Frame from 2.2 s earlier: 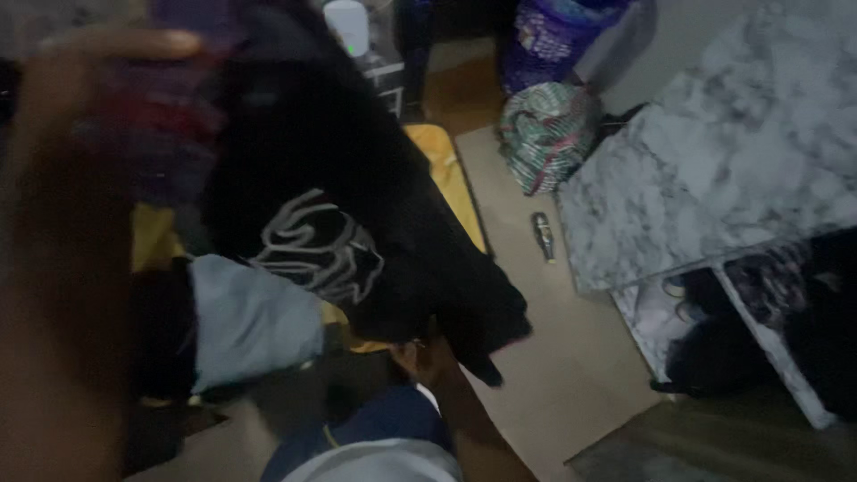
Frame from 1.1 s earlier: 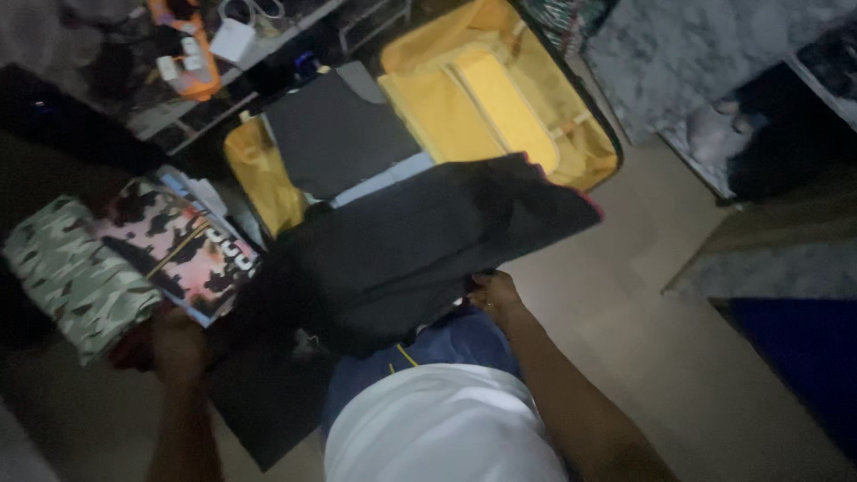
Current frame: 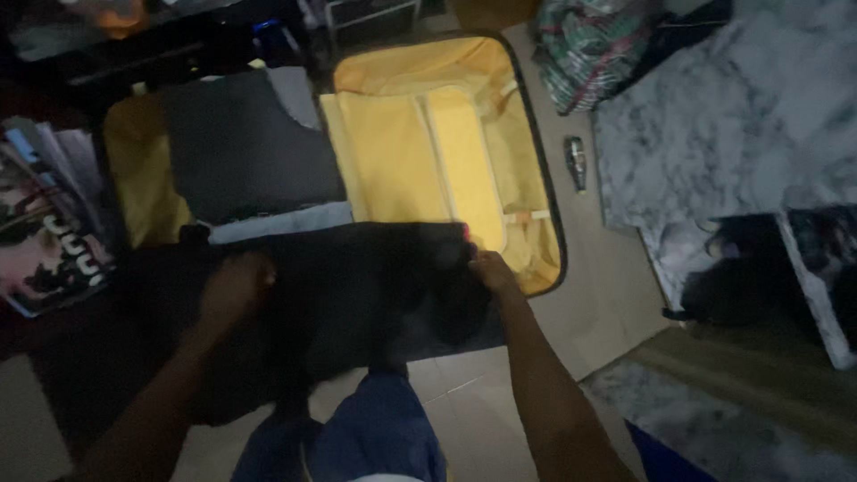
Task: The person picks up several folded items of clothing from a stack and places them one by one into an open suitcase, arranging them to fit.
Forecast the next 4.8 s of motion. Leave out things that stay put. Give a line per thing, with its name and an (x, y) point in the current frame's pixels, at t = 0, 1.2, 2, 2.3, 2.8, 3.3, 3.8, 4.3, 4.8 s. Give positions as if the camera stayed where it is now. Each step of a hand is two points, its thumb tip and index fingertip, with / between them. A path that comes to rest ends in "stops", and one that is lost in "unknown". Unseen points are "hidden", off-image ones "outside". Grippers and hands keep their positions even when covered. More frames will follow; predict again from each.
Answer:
black garment with white logo and plaid trim: (321, 305) (347, 304) (350, 292) (340, 309) (287, 344) (315, 352) (440, 333) (324, 292) (294, 275)
left hand: (269, 279)/(268, 275) (276, 252)/(269, 241) (190, 278)/(197, 260) (183, 278)/(179, 271) (160, 300)/(141, 267) (125, 296)/(118, 284) (352, 245)/(347, 221) (274, 280)/(286, 264) (210, 233)/(212, 212)
right hand: (469, 259)/(476, 256) (475, 286)/(485, 275) (514, 253)/(520, 245) (525, 279)/(531, 265) (458, 359)/(462, 360) (557, 381)/(560, 385) (673, 346)/(683, 338) (426, 253)/(421, 250) (254, 333)/(258, 307)

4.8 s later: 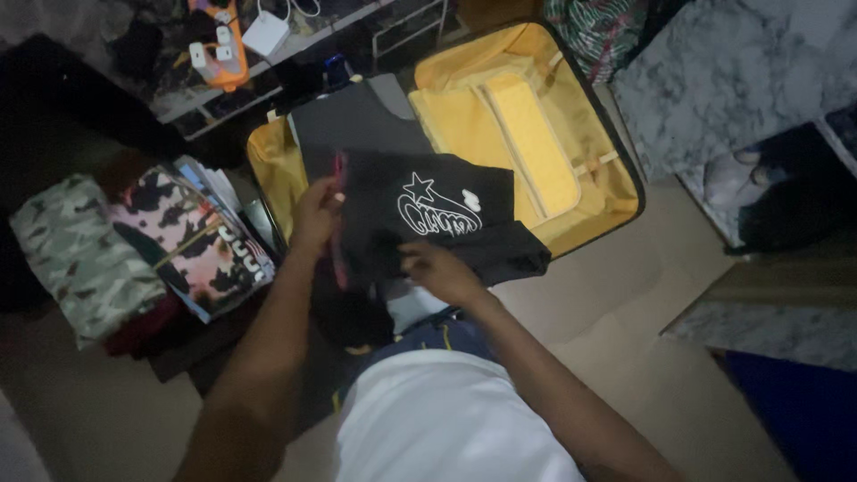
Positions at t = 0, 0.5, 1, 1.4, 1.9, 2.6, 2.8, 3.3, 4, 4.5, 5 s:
black garment with white logo and plaid trim: (422, 221) (403, 219) (376, 246) (392, 246) (407, 251) (378, 254) (385, 250) (397, 251) (426, 253) (304, 248) (290, 203)
left hand: (342, 198)/(338, 183) (333, 232)/(317, 228) (285, 284)/(259, 279) (314, 276)/(296, 264) (357, 277)/(341, 260) (335, 279)/(315, 277) (356, 278)/(342, 273) (417, 303)/(411, 281) (405, 291)/(394, 260) (314, 233)/(308, 242) (264, 166)/(239, 156)
right hand: (406, 267)/(400, 250) (442, 271)/(445, 254) (404, 330)/(392, 299) (342, 285)/(347, 266) (409, 247)/(419, 232) (365, 252)/(377, 222) (385, 246)/(407, 216) (398, 254)/(410, 242) (438, 255)/(436, 259) (302, 280)/(308, 244) (283, 234)/(283, 202)

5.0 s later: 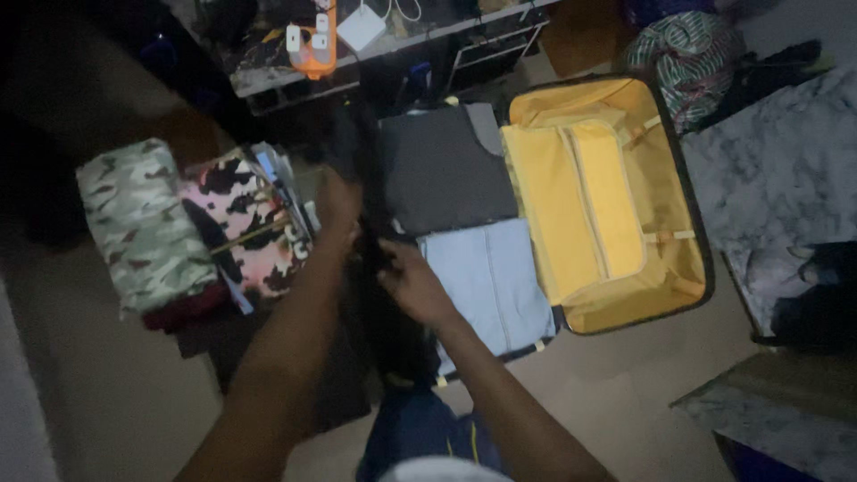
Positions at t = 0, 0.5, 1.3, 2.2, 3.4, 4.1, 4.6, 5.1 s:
black garment with white logo and plaid trim: (372, 228) (363, 202) (356, 189) (359, 210) stops
left hand: (353, 183)/(329, 167) (375, 200)/(370, 205) (399, 192)/(386, 163) (425, 344)/(418, 310) (470, 247)/(469, 234) (437, 234)/(418, 203) (488, 168)/(492, 129) (480, 179)/(479, 137)
right hand: (381, 276)/(384, 241) (389, 249)/(391, 207) (412, 267)/(406, 249) (446, 326)/(445, 296) (515, 349)/(535, 321) (478, 311)/(494, 274) (446, 297)/(479, 250) (446, 306)/(474, 254)

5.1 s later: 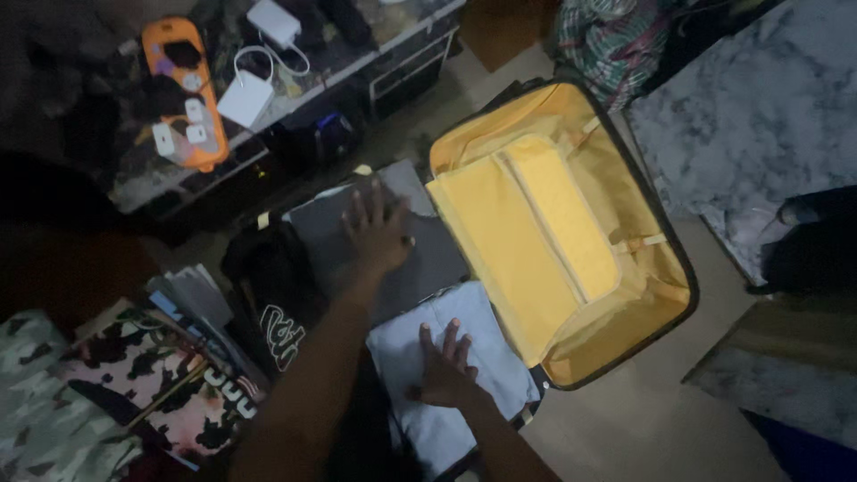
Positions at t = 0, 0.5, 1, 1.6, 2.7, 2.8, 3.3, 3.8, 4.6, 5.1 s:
yellow suitcase divider flap: (525, 244) (525, 244) (525, 244) (542, 227) (582, 215) (581, 213) (563, 223) (559, 214) (508, 247) (443, 280)
left hand: (416, 244)/(406, 198) (434, 294)/(434, 275) (624, 294)/(612, 273) (730, 252)/(711, 237) (688, 252)/(674, 254) (685, 255)/(672, 258) (714, 246)/(702, 243) (659, 122)/(639, 120) (468, 249)/(454, 237) (450, 376)/(417, 369)
right hand: (404, 397)/(427, 326) (493, 321)/(498, 296) (666, 243)/(653, 240) (658, 235)/(641, 243) (700, 224)/(689, 232) (696, 198)/(686, 209) (611, 128)/(601, 130) (638, 120)/(628, 123) (597, 313)/(582, 306) (512, 357)/(508, 320)

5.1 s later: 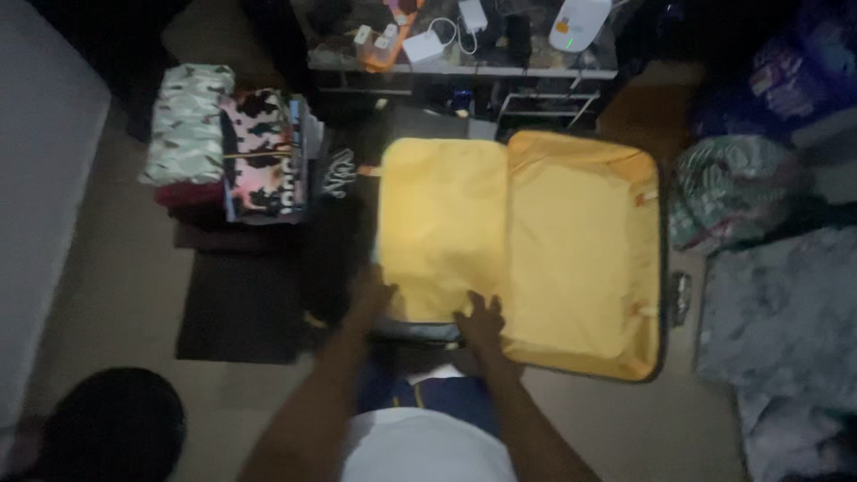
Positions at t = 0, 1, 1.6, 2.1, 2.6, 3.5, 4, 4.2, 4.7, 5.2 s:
folded green camouflage garment: (188, 125) (188, 125) (188, 125) (188, 125) (188, 125) (188, 125) (227, 166) (231, 167) (200, 151) (158, 211)
yellow suitcase divider flap: (443, 228) (425, 219) (420, 239) stops
left hand: (400, 288)/(382, 269) (316, 282)/(319, 274) (300, 285)/(301, 282) (242, 292)/(246, 283) (148, 269)/(163, 256) (51, 198)/(86, 191) (177, 207)/(182, 190) (190, 206)/(194, 197) (151, 178)/(170, 162) (80, 227)/(115, 196)
right hand: (452, 314)/(468, 290) (461, 302)/(472, 280) (448, 307)/(461, 280) (334, 301)/(363, 279) (238, 295)/(260, 275) (202, 230)/(211, 221) (160, 228)/(176, 220) (133, 230)/(149, 226) (119, 223)/(140, 212) (200, 247)/(191, 241)

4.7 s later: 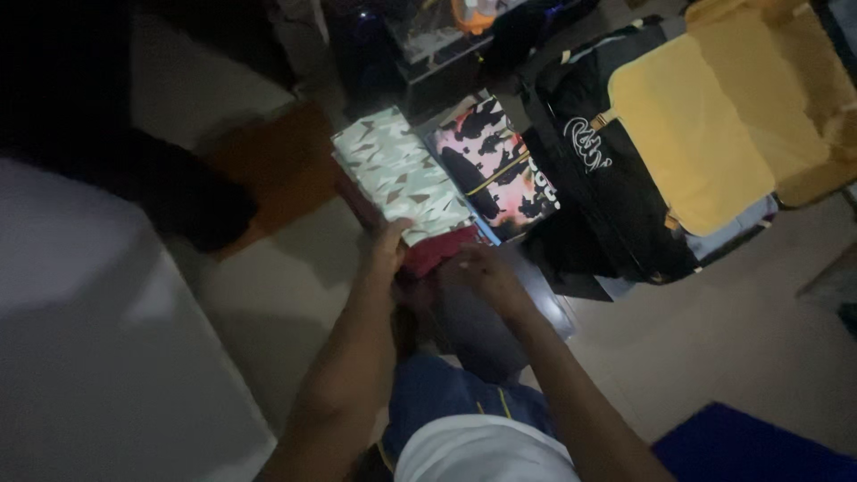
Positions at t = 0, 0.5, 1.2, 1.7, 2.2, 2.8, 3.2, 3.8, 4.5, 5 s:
folded green camouflage garment: (402, 177) (483, 243) outside outside outside (821, 152) (828, 135) (829, 125) (845, 123) outside
left hand: (409, 221)/(400, 199) (506, 272)/(490, 230) outside outside outside (783, 174)/(762, 156) (823, 157)/(811, 139) (784, 120)/(770, 106) (816, 166)/(806, 144) outside/(855, 105)
right hand: (463, 267)/(461, 248) (557, 239)/(533, 243) outside outside outside (838, 176)/(848, 166) (808, 122)/(810, 128) outside outside/(842, 129) outside/(840, 124)

